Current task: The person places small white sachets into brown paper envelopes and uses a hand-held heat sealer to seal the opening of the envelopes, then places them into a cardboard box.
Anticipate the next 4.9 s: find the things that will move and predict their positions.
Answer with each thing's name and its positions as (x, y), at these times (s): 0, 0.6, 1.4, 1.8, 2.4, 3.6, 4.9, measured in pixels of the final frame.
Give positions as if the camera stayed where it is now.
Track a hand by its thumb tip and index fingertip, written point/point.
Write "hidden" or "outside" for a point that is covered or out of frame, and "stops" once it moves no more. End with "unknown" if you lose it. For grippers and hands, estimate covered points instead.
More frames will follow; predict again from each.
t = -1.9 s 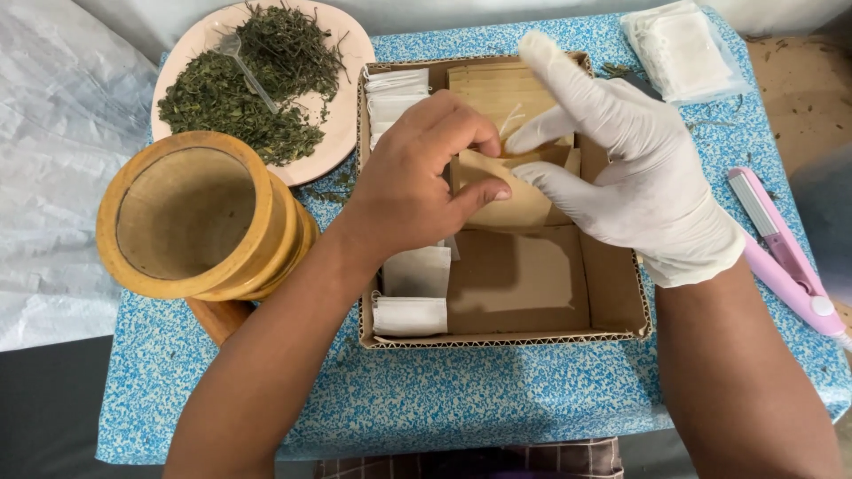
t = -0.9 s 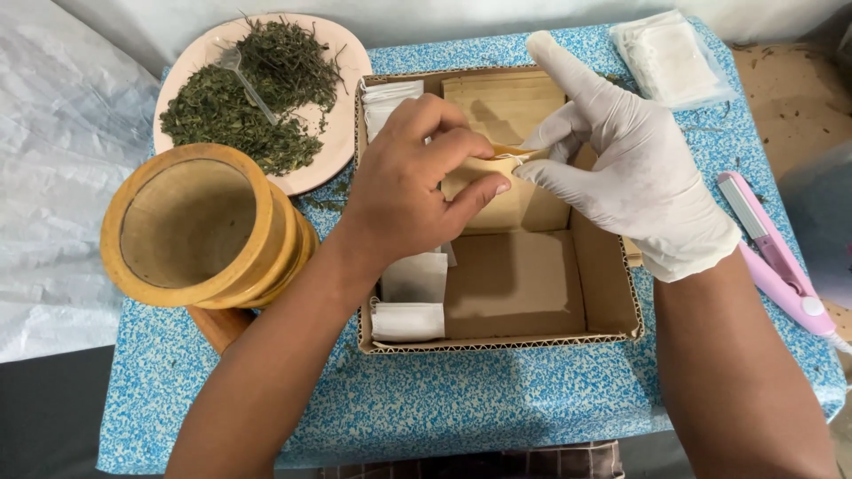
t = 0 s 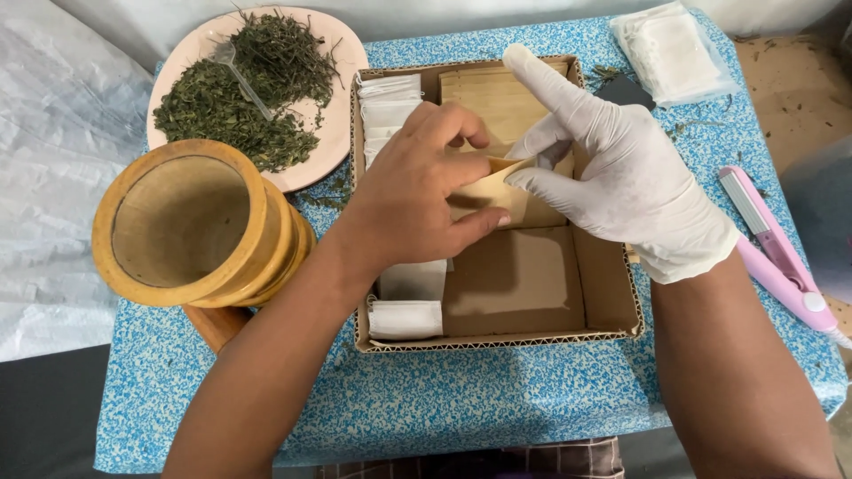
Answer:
brown paper envelope: (509, 196) (508, 187) (514, 184) (512, 178) stops
pink hand-held heat sealer: (776, 255) (776, 255) (776, 255) (776, 255) (776, 255) (776, 199) (550, 117)
left hand: (511, 216)/(477, 190) (496, 189)/(480, 136) (488, 192)/(478, 155) (487, 192)/(476, 143) (570, 262)/(566, 91) (738, 311)/(757, 176) (455, 151)/(446, 155)
right hand: (528, 171)/(512, 56) (535, 165)/(523, 51) (556, 153)/(536, 50) (566, 161)/(530, 57) (596, 200)/(595, 109) (736, 226)/(776, 159) (546, 140)/(529, 76)

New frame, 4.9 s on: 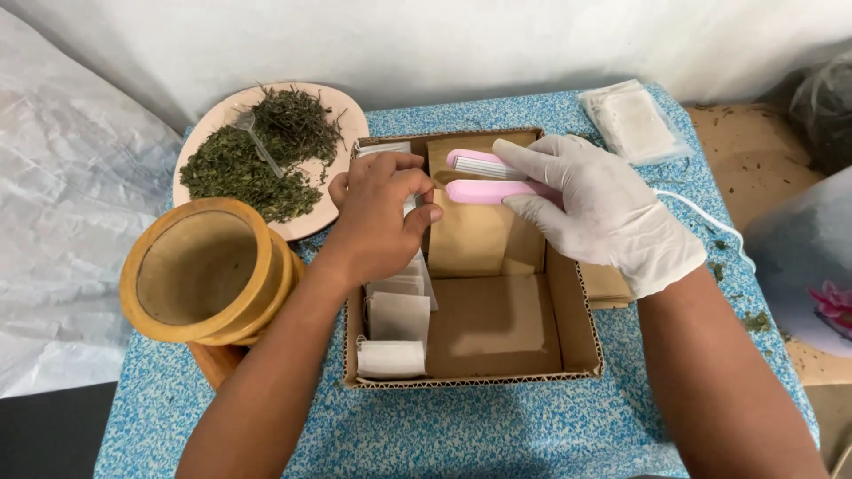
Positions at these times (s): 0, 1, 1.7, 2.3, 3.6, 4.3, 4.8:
brown paper envelope: (482, 233) (484, 231) (475, 239) (469, 248) (484, 244) stops
pink hand-held heat sealer: (513, 180) (498, 191) (490, 208) (485, 215) (500, 211) (497, 208) (491, 215)
left hand: (437, 205)/(430, 208) (445, 207)/(438, 208) (471, 235)/(418, 246) (467, 249)/(463, 208) (450, 289)/(448, 174) (473, 250)/(462, 225) (467, 229)/(447, 244)
right hand: (512, 198)/(497, 145) (497, 198)/(499, 167) (489, 206)/(509, 210) (484, 213)/(518, 226) (496, 208)/(539, 216) (497, 204)/(538, 224) (498, 211)/(505, 223)

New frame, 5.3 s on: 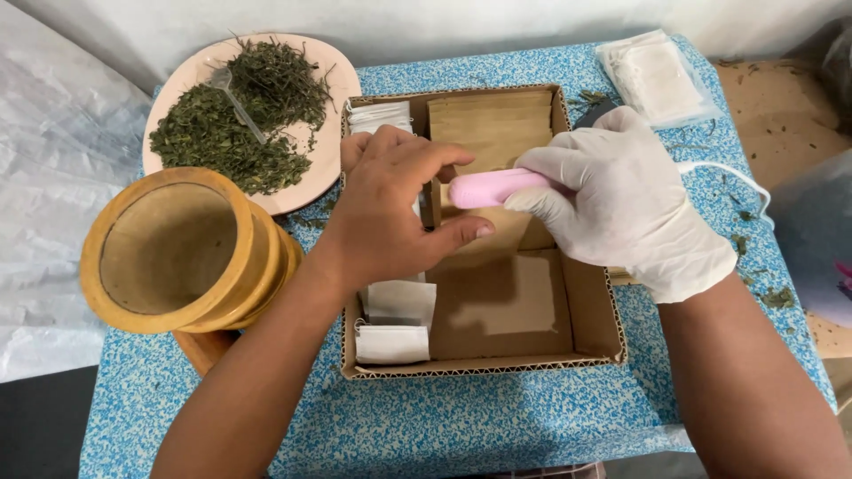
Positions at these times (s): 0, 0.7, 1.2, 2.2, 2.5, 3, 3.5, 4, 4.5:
pink hand-held heat sealer: (506, 186) (508, 186) (508, 188) (513, 194) (509, 194) (507, 198) (508, 196) (513, 200) (526, 191)
left hand: (491, 236)/(474, 171) (473, 218)/(459, 139) (473, 217)/(450, 142) (485, 212)/(491, 188) (485, 209)/(492, 186) (486, 220)/(486, 181) (487, 225)/(489, 181) (500, 224)/(484, 178) (503, 232)/(488, 162)
right hand: (512, 189)/(530, 189) (518, 205)/(511, 161) (515, 196)/(517, 180) (494, 195)/(523, 197) (496, 199)/(514, 94) (500, 196)/(499, 108) (502, 198)/(500, 108) (480, 205)/(493, 112) (524, 195)/(523, 110)

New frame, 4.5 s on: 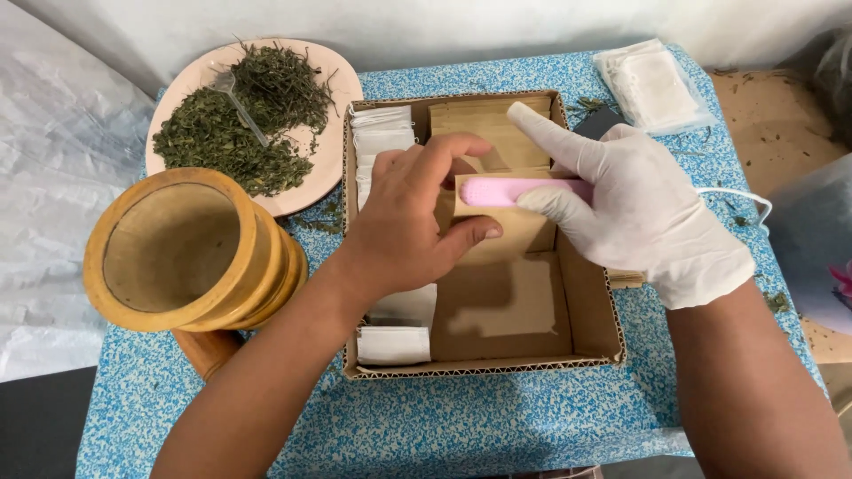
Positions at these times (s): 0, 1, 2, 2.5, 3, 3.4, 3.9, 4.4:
brown paper envelope: (503, 221) (484, 214) (482, 211) (482, 211) (480, 211) (482, 219) (478, 218) (490, 219)
pink hand-held heat sealer: (523, 192) (506, 177) (499, 174) (498, 177) (496, 179) (499, 185) (495, 189) (511, 185)
left hand: (501, 232)/(486, 162) (479, 211)/(460, 152) (473, 211)/(449, 156) (476, 209)/(428, 189) (479, 222)/(438, 191) (473, 218)/(447, 178) (471, 227)/(456, 158) (472, 232)/(454, 166)
right hand: (522, 195)/(521, 112) (498, 183)/(507, 109) (496, 180)/(502, 107) (496, 180)/(498, 113) (484, 188)/(492, 112) (489, 186)/(501, 110) (494, 191)/(495, 130) (505, 190)/(510, 113)

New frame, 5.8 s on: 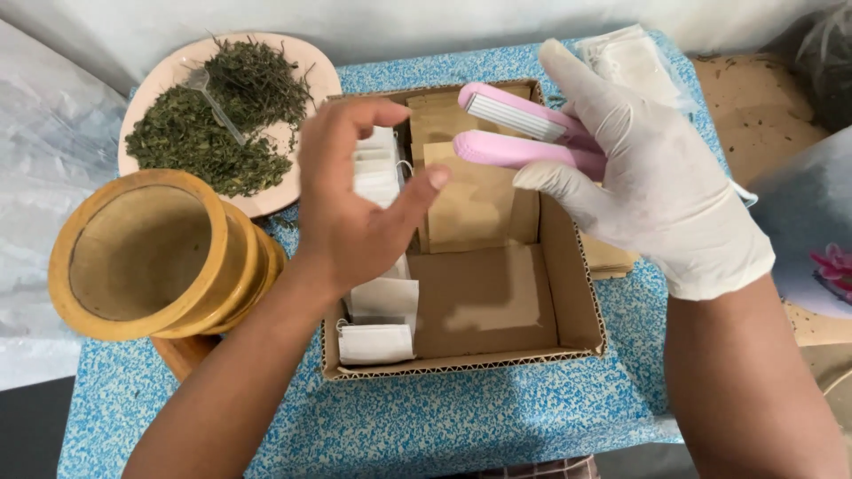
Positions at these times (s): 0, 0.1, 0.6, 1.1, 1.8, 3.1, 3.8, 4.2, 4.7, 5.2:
brown paper envelope: (477, 197) (477, 197) (477, 197) (477, 197) (477, 197) (477, 197) (480, 218) (474, 220) (478, 224) (476, 228)
pink hand-held heat sealer: (543, 138) (558, 147) (744, 198) (755, 241) (740, 224) (734, 271) stops
left hand: (443, 180)/(411, 129) (439, 173)/(423, 120) (631, 205)/(648, 144) (765, 311)/(736, 195) (736, 312)/(707, 198) (448, 228)/(426, 129) (441, 204)/(457, 178) (458, 224)/(452, 167) (439, 220)/(442, 191) (430, 216)/(435, 202)
right hand: (517, 172)/(541, 55) (526, 191)/(545, 72) (648, 212)/(689, 122) (684, 234)/(727, 205) (666, 235)/(714, 199) (471, 181)/(466, 108) (509, 191)/(486, 121) (499, 193)/(497, 181) (515, 205)/(521, 198) (514, 209)/(521, 202)

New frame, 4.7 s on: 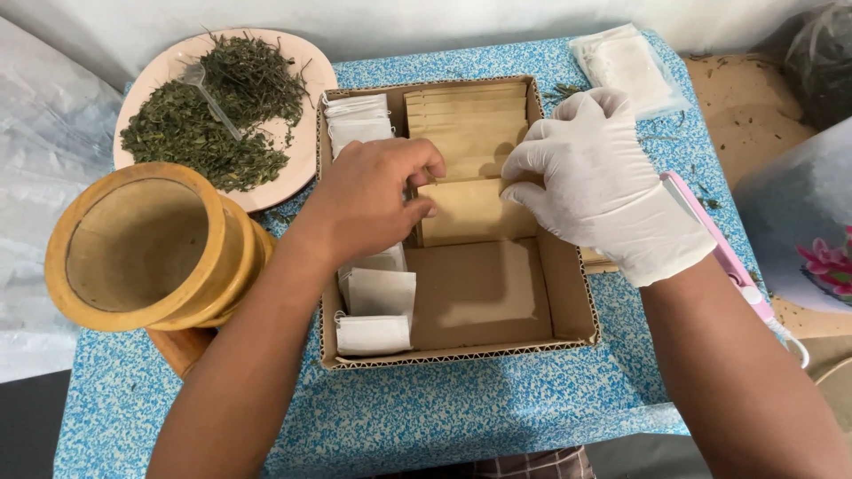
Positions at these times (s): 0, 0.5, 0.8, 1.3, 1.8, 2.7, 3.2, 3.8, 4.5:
brown paper envelope: (473, 212) (470, 215) (470, 213) (471, 214) (472, 215) (455, 221) stops
small white sachet: hidden hidden hidden hidden hidden hidden hidden (385, 210) (445, 193)
left hand: (434, 208)/(437, 179) (425, 204)/(430, 189) (416, 210)/(425, 186) (417, 212)/(424, 188) (420, 205)/(416, 176) (400, 209)/(420, 160) (372, 227)/(364, 226) (357, 200)/(364, 212) (465, 203)/(443, 169)
right hand: (510, 194)/(516, 186) (508, 198)/(515, 190) (508, 195)/(513, 190) (510, 194)/(514, 190) (507, 184)/(507, 181) (499, 183)/(493, 187) (460, 204)/(446, 189) (440, 220)/(440, 204) (458, 196)/(451, 92)

